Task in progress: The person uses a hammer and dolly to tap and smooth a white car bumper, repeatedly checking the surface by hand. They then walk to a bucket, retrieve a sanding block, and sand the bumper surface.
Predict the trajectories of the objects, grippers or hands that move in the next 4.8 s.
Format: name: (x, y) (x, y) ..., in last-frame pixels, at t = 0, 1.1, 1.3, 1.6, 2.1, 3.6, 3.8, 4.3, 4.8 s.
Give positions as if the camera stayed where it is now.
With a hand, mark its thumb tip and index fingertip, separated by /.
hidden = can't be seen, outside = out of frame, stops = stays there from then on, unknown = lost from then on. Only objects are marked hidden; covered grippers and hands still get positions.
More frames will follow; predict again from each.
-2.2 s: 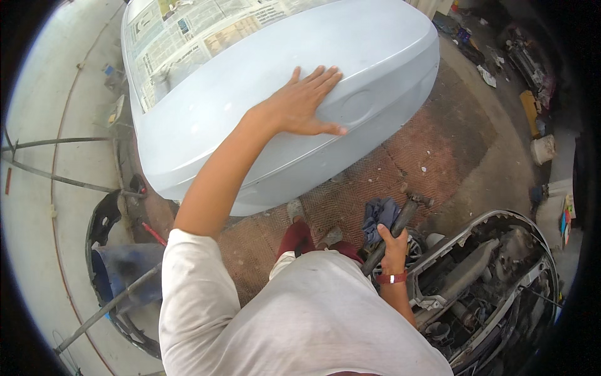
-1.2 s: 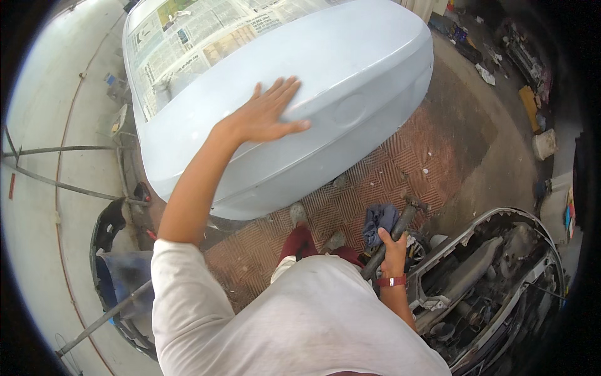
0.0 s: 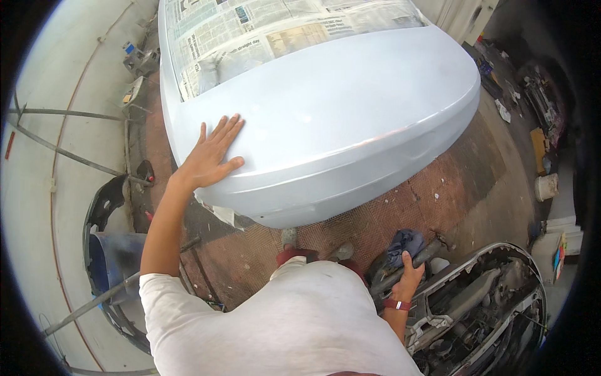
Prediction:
metal hammer with dark handle: (420, 258) (372, 278) (372, 281) (367, 278) (365, 265) (356, 254) (285, 207) (282, 135) (289, 134)
blue-grey rag bundled with flat metal dolly: (404, 247) (357, 262) (358, 264) (358, 259) (351, 250) (322, 238) (242, 209) (214, 209) (218, 227)
left hand: (246, 161)/(240, 121) (305, 171)/(329, 116) (324, 163)/(344, 111) (251, 194)/(279, 132) (238, 203)/(265, 141) (242, 219)/(262, 154) (209, 238)/(244, 167) (196, 202)/(234, 194) (210, 226)/(240, 213)
right hand: (406, 252)/(414, 246) (352, 267)/(368, 267) (353, 269)/(370, 271) (352, 264)/(367, 266) (350, 256)/(361, 254) (311, 253)/(344, 236) (237, 233)/(268, 204) (280, 161)/(302, 139) (289, 155)/(309, 138)

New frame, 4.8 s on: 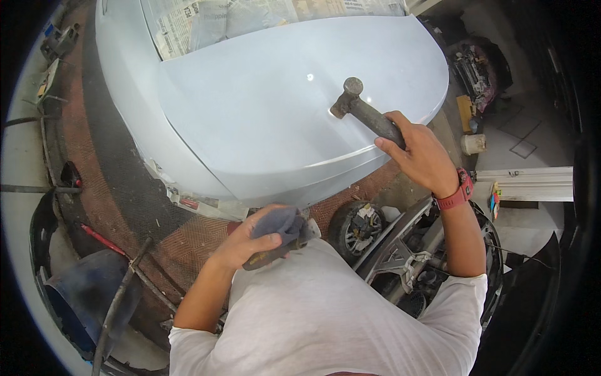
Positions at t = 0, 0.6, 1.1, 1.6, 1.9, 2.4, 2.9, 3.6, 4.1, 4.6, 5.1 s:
metal hammer with dark handle: (369, 116) (370, 116) (368, 114) (352, 80) (344, 82) (349, 62) (342, 78) (368, 114) (395, 136) (450, 184) (443, 206)
blue-grey rag bundled with flat metal dolly: (279, 232) (286, 233) (286, 232) (285, 232) (286, 233) (285, 232) (285, 232) (284, 233) (287, 235) (437, 188) (431, 207)
left hand: (283, 236)/(292, 206) (295, 244)/(294, 210) (292, 243)/(290, 208) (293, 241)/(292, 213) (293, 244)/(286, 209) (292, 242)/(287, 210) (291, 243)/(290, 213) (288, 245)/(284, 211) (297, 251)/(285, 217) (441, 212)/(437, 175) (339, 159)/(318, 111)
right hand: (382, 139)/(390, 122) (386, 133)/(395, 116) (380, 138)/(388, 122) (363, 104)/(372, 92) (355, 103)/(365, 89) (356, 88)/(367, 77) (353, 99)/(363, 86) (376, 140)/(383, 123) (386, 162)/(394, 155) (436, 195)/(432, 176) (437, 207)/(436, 196)

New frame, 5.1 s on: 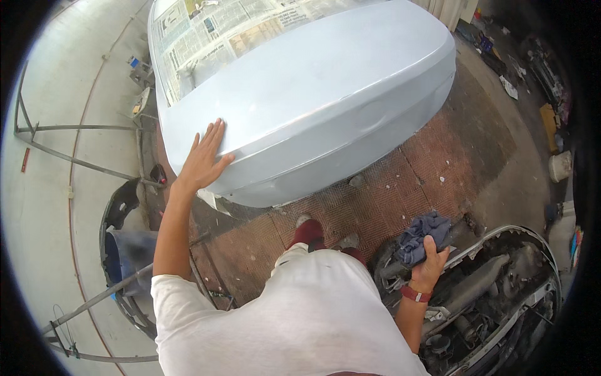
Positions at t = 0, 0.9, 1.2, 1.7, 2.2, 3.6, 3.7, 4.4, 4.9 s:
metal hammer with dark handle: (446, 240) (440, 212) (435, 189) (431, 176) (443, 185) (468, 210) (468, 206) (441, 181) (423, 166)
blue-grey rag bundled with flat metal dolly: (422, 238) (414, 213) (411, 193) (409, 177) (424, 180) (457, 208) (457, 204) (426, 177) (407, 160)
left hand: (235, 156)/(220, 123) (209, 148)/(199, 117) (252, 161)/(258, 103) (349, 97)/(348, 57) (270, 147)/(273, 98) unknown
right hand: (428, 237)/(440, 223) (422, 209)/(429, 202) (416, 185)/(425, 180) (415, 169)/(423, 165) (432, 175)/(436, 174) (465, 205)/(468, 208) (465, 202)/(467, 205) (434, 169)/(439, 169) (414, 153)/(418, 152)

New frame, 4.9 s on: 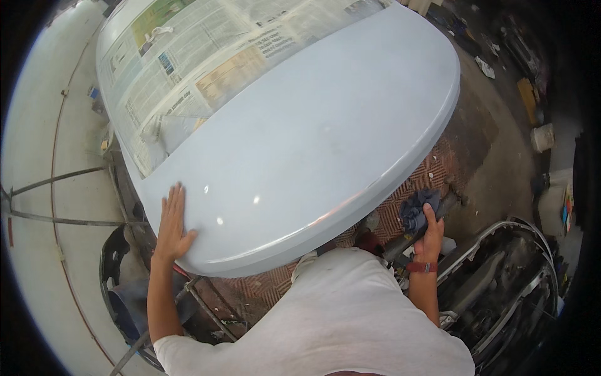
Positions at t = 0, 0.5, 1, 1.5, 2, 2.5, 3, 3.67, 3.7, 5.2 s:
metal hammer with dark handle: (434, 216) (445, 226) (452, 217) (427, 218) (435, 223) (429, 231) (445, 220) (475, 193) (475, 191) (443, 223)
blue-grey rag bundled with flat metal dolly: (418, 211) (437, 218) (443, 212) (416, 207) (425, 213) (422, 224) (433, 212) (468, 190) (468, 189) (438, 211)
left hand: (201, 232)/(180, 189) (266, 167)/(252, 116) (260, 169)/(244, 121) (198, 242)/(174, 201) (262, 174)/(247, 122) (204, 224)/(184, 180) (330, 109)/(322, 67) (421, 43)/(406, 21) (421, 42)/(406, 20) (211, 206)/(188, 171)
right hand: (426, 206)/(427, 198) (445, 212)/(444, 207) (454, 206)/(449, 203) (425, 199)/(420, 195) (432, 209)/(428, 204) (430, 217)/(427, 212) (441, 208)/(441, 205) (476, 185)/(473, 185) (475, 184)/(472, 184) (446, 205)/(440, 206)

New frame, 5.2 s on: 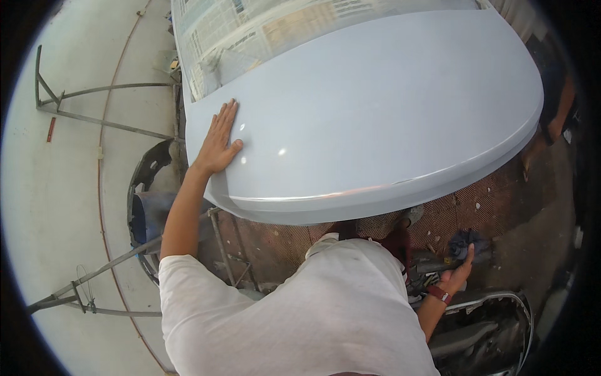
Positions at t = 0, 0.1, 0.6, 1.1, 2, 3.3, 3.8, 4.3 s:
metal hammer with dark handle: (462, 261) (452, 263) (428, 277) (421, 285) (426, 272) (483, 272) (475, 263) (452, 275)
blue-grey rag bundled with flat metal dolly: (463, 246) (451, 247) (427, 261) (421, 268) (425, 257) (484, 260) (476, 248) (455, 260)
left hand: (245, 142)/(235, 103) (234, 149)/(224, 111) (239, 157)/(238, 112) (259, 155)/(260, 105) (372, 228)/(398, 163) (483, 180)/(488, 119) (380, 221)/(391, 145) (479, 183)/(497, 125)
right hand: (473, 245)/(467, 242) (461, 247)/(457, 243) (436, 262)/(436, 258) (432, 269)/(435, 265) (430, 261)/(433, 259) (493, 261)/(489, 260) (486, 247)/(483, 246) (464, 262)/(462, 259)

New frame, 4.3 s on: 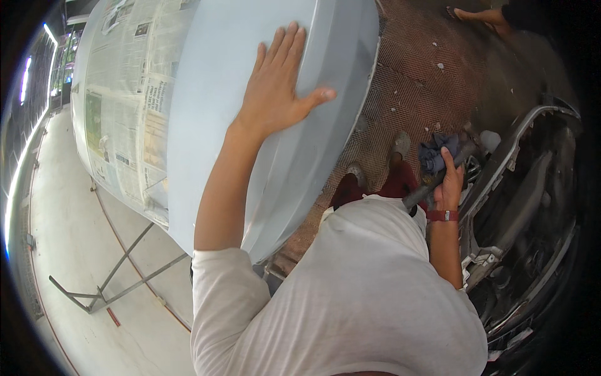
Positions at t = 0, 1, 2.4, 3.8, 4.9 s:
metal hammer with dark handle: (447, 170) (441, 189) (440, 182) (416, 193) (413, 196)
blue-grey rag bundled with flat metal dolly: (437, 154) (436, 169) (431, 166) (411, 175) (410, 177)
left hand: (338, 99)/(298, 33) (316, 127)/(285, 89) (295, 69)/(263, 28) (271, 227)/(246, 178) (235, 225)/(217, 198)
right hand: (444, 149)/(445, 144) (444, 166)/(445, 164) (439, 159)/(441, 155) (418, 170)/(420, 168) (415, 172)/(418, 168)

